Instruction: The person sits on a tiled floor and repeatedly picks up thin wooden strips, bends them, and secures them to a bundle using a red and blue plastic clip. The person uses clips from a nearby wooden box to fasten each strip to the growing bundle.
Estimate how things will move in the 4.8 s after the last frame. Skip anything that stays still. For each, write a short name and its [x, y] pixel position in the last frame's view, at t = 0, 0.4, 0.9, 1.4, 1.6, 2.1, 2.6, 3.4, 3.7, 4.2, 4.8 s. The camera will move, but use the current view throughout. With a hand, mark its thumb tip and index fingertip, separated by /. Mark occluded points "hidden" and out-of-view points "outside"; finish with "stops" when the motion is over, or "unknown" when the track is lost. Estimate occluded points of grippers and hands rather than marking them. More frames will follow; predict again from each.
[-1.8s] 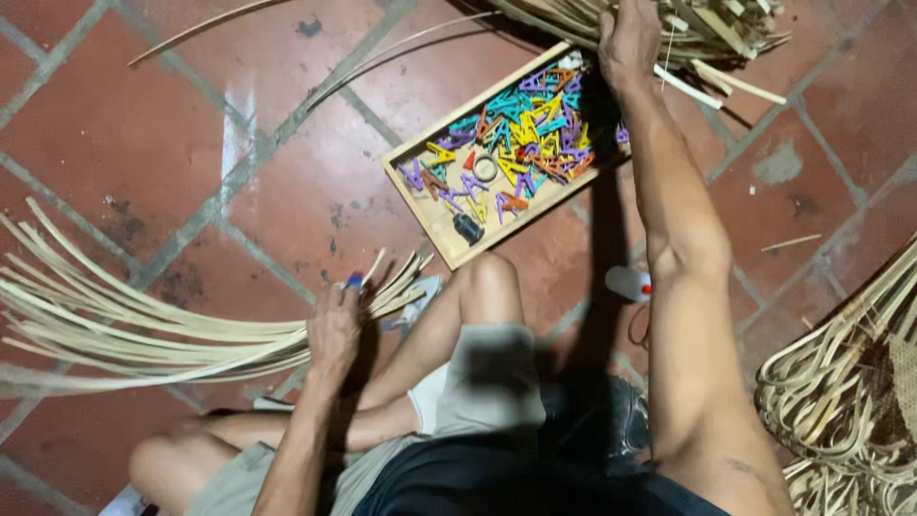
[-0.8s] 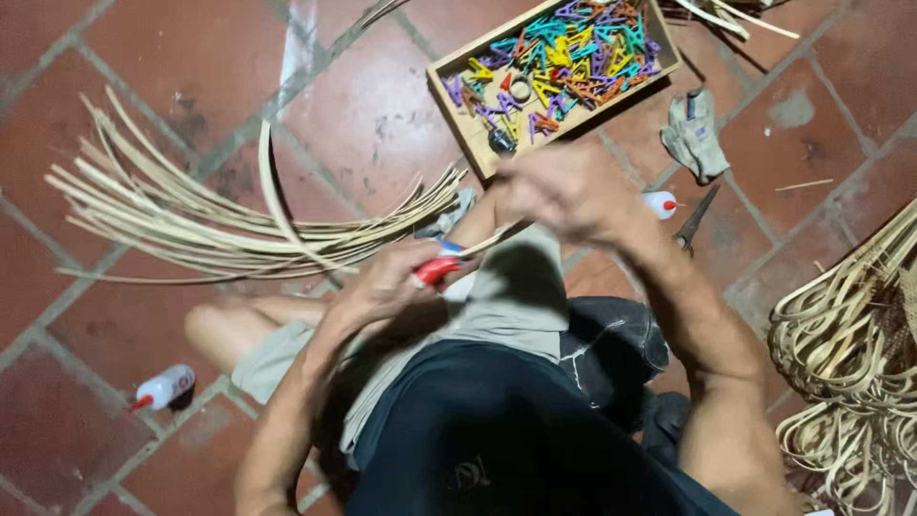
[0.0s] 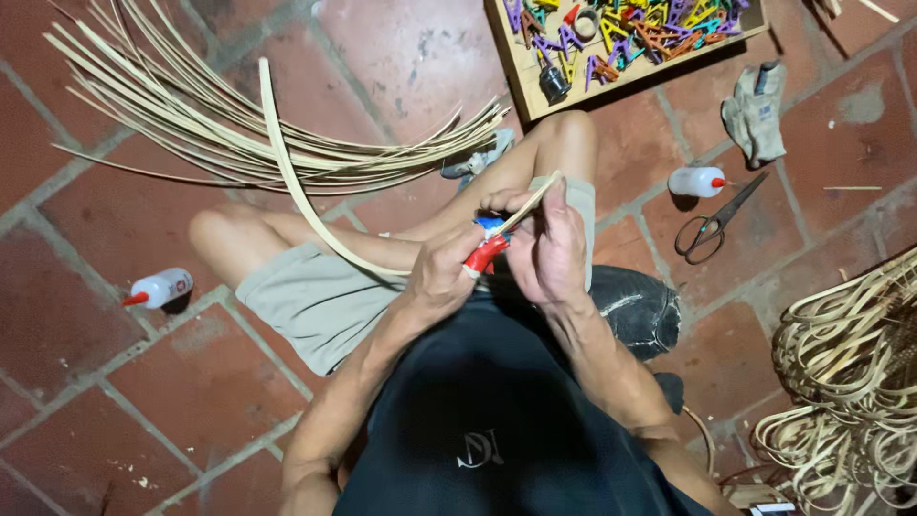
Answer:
pair of thin wooden strips: [322, 232] [316, 240] [309, 222] [324, 197] [266, 153] hidden hidden hidden hidden hidden hidden
pair of thin wooden strips: hidden hidden hidden hidden hidden outside [414, 156] [281, 239] [286, 239] [286, 221] [326, 188]
left hand: [482, 246]/[488, 239] [491, 281]/[488, 280] [486, 302]/[484, 300] [517, 213]/[517, 213] [445, 154]/[451, 142] [436, 173]/[431, 142] [494, 180]/[513, 163] [452, 247]/[467, 243] [459, 252]/[470, 247] [459, 277]/[460, 276] [480, 203]/[496, 180]
right hand: [561, 187]/[516, 211] [524, 211]/[510, 252] [509, 230]/[511, 266] [637, 90]/[605, 99] outside outside [547, 156]/[558, 142] [526, 200]/[478, 198] [521, 203]/[481, 217] [491, 212]/[480, 247] [601, 59]/[585, 60]

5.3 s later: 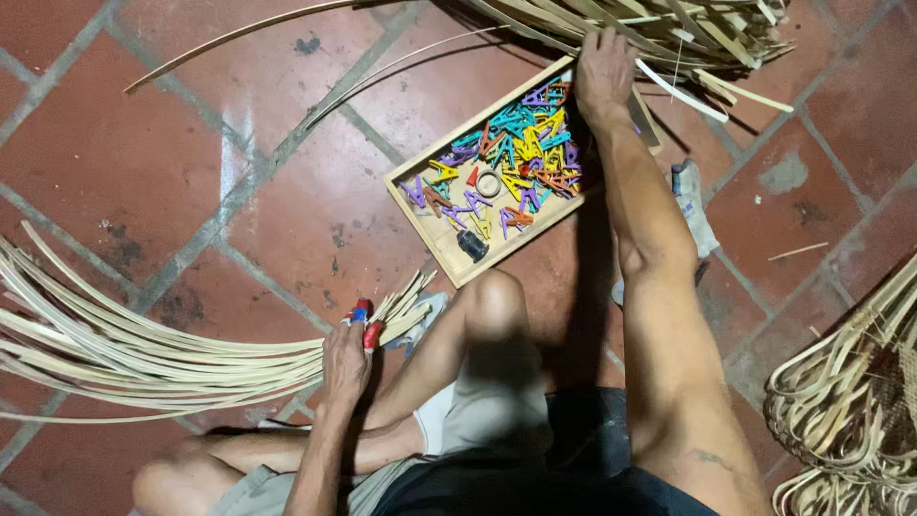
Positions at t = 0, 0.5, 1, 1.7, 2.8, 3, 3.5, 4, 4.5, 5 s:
pair of thin wooden strips: hidden [504, 52] [357, 399] [414, 418] outside outside [208, 512] outside outside [223, 483]
left hand: [373, 328]/[364, 320] [387, 327]/[361, 294] [324, 402]/[336, 373] [320, 468]/[329, 456] [387, 435]/[364, 456] [402, 425]/[354, 466] [376, 461]/[400, 433] [384, 448]/[403, 432] [386, 437]/[396, 422] [405, 430]/[399, 432]
right hand: [597, 63]/[598, 41] [574, 88]/[561, 72] [451, 395]/[472, 358] [675, 235]/[642, 185] outside/[378, 463] [395, 476]/[373, 466] [423, 456]/[390, 442] [464, 435]/[411, 400] [451, 390]/[395, 403] [424, 365]/[414, 406]

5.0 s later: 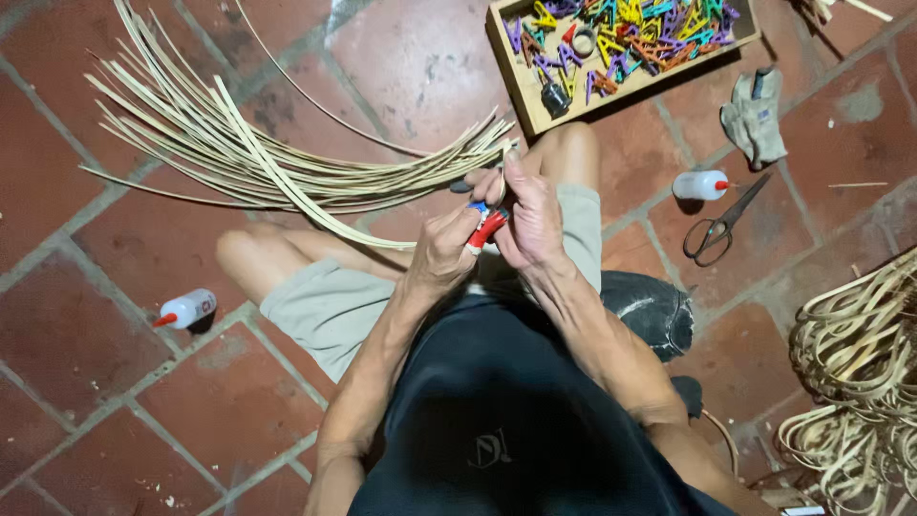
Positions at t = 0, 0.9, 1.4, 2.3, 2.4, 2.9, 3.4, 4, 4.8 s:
pair of thin wooden strips: [322, 218] [322, 194] [275, 196] hidden hidden hidden hidden hidden hidden
pair of thin wooden strips: hidden hidden hidden [393, 124] [397, 129] [384, 175] [307, 205] [316, 221] [320, 226]
left hand: [484, 222]/[480, 220] [539, 187]/[541, 178] [439, 179]/[444, 164] [398, 134]/[410, 119] [401, 126]/[414, 111] [306, 103]/[323, 93] [451, 210]/[465, 207] [480, 210]/[495, 192] [491, 186]/[510, 179]
right hand: [520, 154]/[499, 197] [629, 53]/[607, 58] outside [430, 152]/[428, 165] [439, 145]/[434, 162] [483, 238]/[486, 233] [521, 190]/[539, 163] [585, 152]/[542, 123] [590, 155]/[531, 141]

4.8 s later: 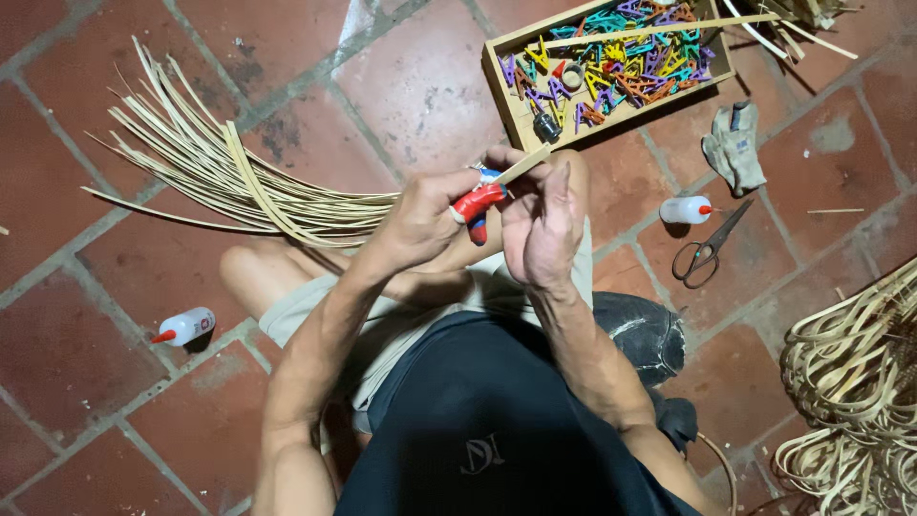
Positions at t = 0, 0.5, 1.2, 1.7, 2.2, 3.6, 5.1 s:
pair of thin wooden strips: [308, 238] [293, 221] [295, 204] [300, 187] [296, 204] hidden hidden
pair of thin wooden strips: hidden hidden hidden hidden hidden [477, 179] [295, 223]
left hand: [478, 201]/[497, 194] [490, 232]/[488, 224] [497, 228]/[507, 205] [498, 175]/[498, 167] [468, 186]/[465, 164] [446, 182]/[451, 174] [467, 240]/[476, 220]
right hand: [573, 171]/[517, 157] [521, 178]/[500, 210] [526, 188]/[511, 208] [657, 11]/[668, 6] outside [534, 192]/[544, 185] [521, 183]/[493, 210]

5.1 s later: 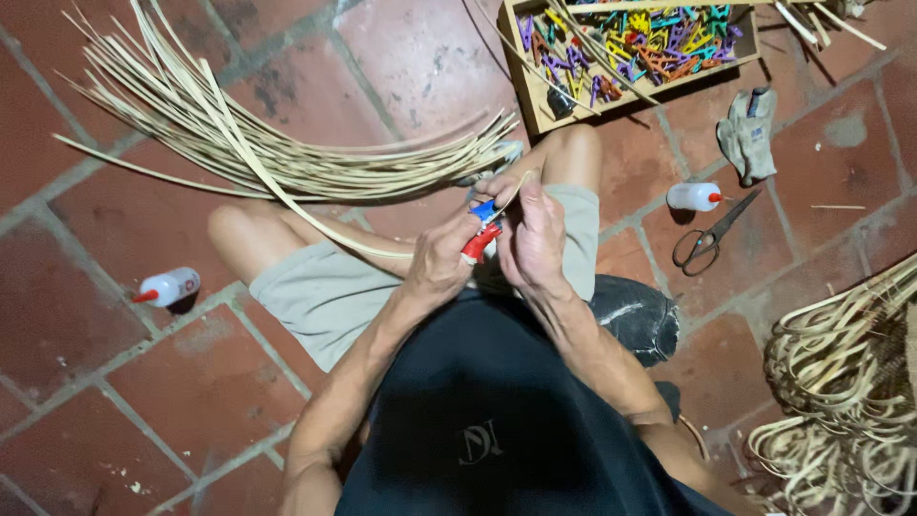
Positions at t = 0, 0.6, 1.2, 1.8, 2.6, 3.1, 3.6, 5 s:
pair of thin wooden strips: [294, 208] [291, 199] [272, 177] hidden hidden hidden hidden hidden
pair of thin wooden strips: hidden hidden [539, 21] [521, 53] [312, 233] [308, 232] [306, 217] [272, 186]
left hand: [478, 235]/[490, 214] [491, 247]/[491, 242] [477, 199]/[475, 192] [490, 201]/[484, 170] [510, 246]/[532, 237] [483, 244]/[490, 251] [486, 262]/[488, 261] [435, 210]/[435, 180]
right hand: [542, 178]/[509, 205] [521, 183]/[507, 221] [621, 112]/[634, 101] [604, 156]/[599, 144] [509, 282]/[488, 174] [531, 207]/[493, 225] [500, 208]/[492, 248] [581, 106]/[589, 106]

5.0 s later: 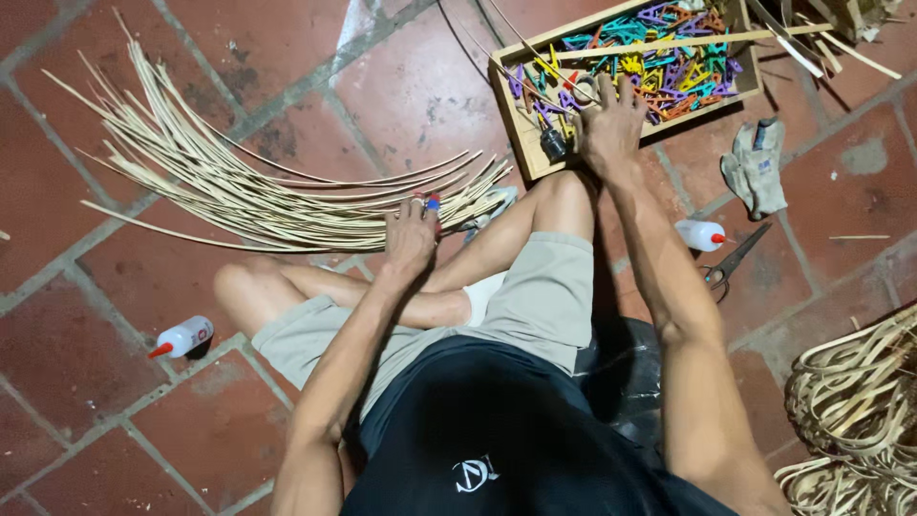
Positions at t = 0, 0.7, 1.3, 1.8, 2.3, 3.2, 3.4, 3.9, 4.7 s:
pair of thin wooden strips: [509, 29] [347, 234] [349, 275] [354, 262] [337, 245] [319, 223] [316, 216] [283, 199] hidden
thin curved wooden strip: hidden [343, 203] [343, 203] [343, 203] [343, 203] [343, 203] [362, 81] [317, 163] [317, 163]
left hand: [435, 230]/[433, 201] [490, 305]/[517, 295] [511, 292]/[527, 295] [502, 274]/[510, 276] [502, 275]/[504, 262] [527, 273]/[541, 262] [543, 277]/[535, 278] [474, 214]/[479, 195] [465, 173]/[467, 139]
right hand: [579, 122]/[588, 122] [570, 357]/[541, 328] [656, 269]/[618, 198] [557, 242]/[513, 256] [528, 229]/[507, 261] [494, 110]/[495, 94] [443, 83]/[437, 67] outside [515, 168]/[496, 148]

